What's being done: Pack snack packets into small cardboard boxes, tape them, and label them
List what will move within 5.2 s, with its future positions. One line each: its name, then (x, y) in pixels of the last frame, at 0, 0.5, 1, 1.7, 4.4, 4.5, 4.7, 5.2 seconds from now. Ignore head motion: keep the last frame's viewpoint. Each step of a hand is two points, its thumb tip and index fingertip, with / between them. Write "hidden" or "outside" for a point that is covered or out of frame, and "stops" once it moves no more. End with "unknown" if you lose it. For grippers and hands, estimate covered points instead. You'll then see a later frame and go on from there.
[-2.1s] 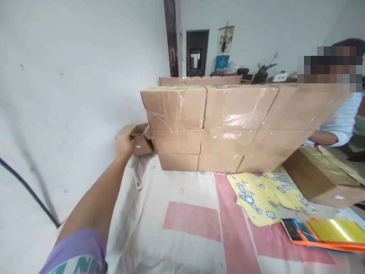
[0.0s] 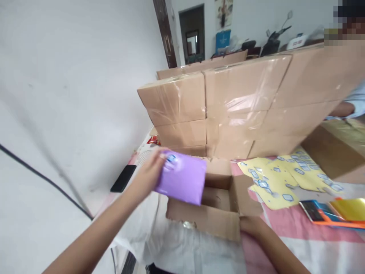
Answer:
small cardboard box: hidden hidden (197, 204) (204, 204) (202, 191) stops
purple snack packet: (181, 177) (212, 198) (215, 196) (212, 192) hidden hidden hidden hidden
orange tape dispenser with yellow tape roll: (336, 212) (336, 212) (336, 212) (336, 212) (335, 215) (326, 221) (322, 244) (320, 241)
left hand: (164, 154)/(167, 152) (208, 195)/(209, 191) (217, 202)/(221, 203) (182, 199)/(178, 201) (245, 247)/(249, 237) (265, 249)/(266, 233) (309, 253)/(303, 235) (304, 231)/(294, 220)

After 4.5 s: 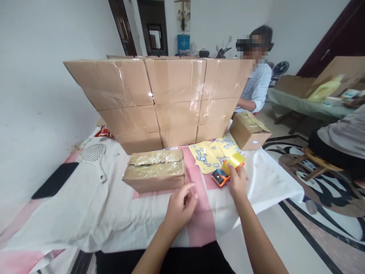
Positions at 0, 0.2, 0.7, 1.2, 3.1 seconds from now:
orange tape dispenser with yellow tape roll: (229, 169) (223, 180) (224, 179) (224, 182) (222, 184)
left hand: (194, 195)/(196, 185) (219, 189)/(218, 181) (221, 179)/(218, 176) (216, 188)/(218, 190) (207, 217)/(207, 208)
right hand: (229, 164)/(228, 162) (224, 171)/(220, 169) (229, 172)/(222, 177) (235, 171)/(226, 178) (228, 171)/(218, 172)

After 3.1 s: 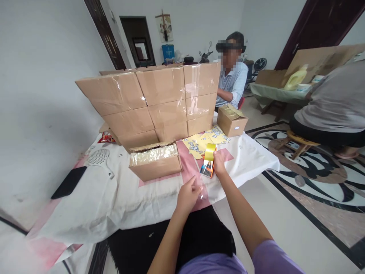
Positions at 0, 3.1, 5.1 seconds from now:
orange tape dispenser with yellow tape roll: (209, 160) (208, 180) (207, 190)
left hand: (201, 188)/(201, 183) (209, 199)/(195, 203) (205, 219)/(204, 220)
right hand: (212, 150)/(207, 154) (214, 161)/(208, 166) unknown

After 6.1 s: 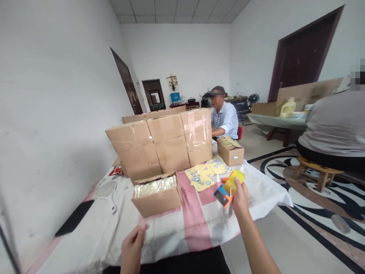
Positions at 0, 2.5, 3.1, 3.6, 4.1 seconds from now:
orange tape dispenser with yellow tape roll: (229, 189) (224, 174) stops
strip of clear tape: hidden (159, 174) (154, 169) (155, 180) (156, 180)
right hand: (234, 175)/(231, 175) (156, 168)/(157, 173) (153, 163)/(154, 164) (156, 173)/(154, 174) (158, 175)/(156, 175)

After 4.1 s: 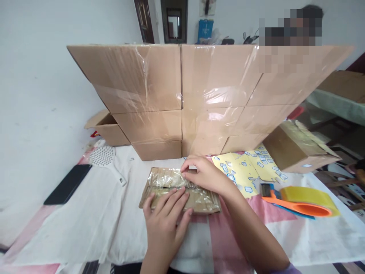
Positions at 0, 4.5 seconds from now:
right hand: (184, 173)/(182, 175) (227, 187)/(221, 184)

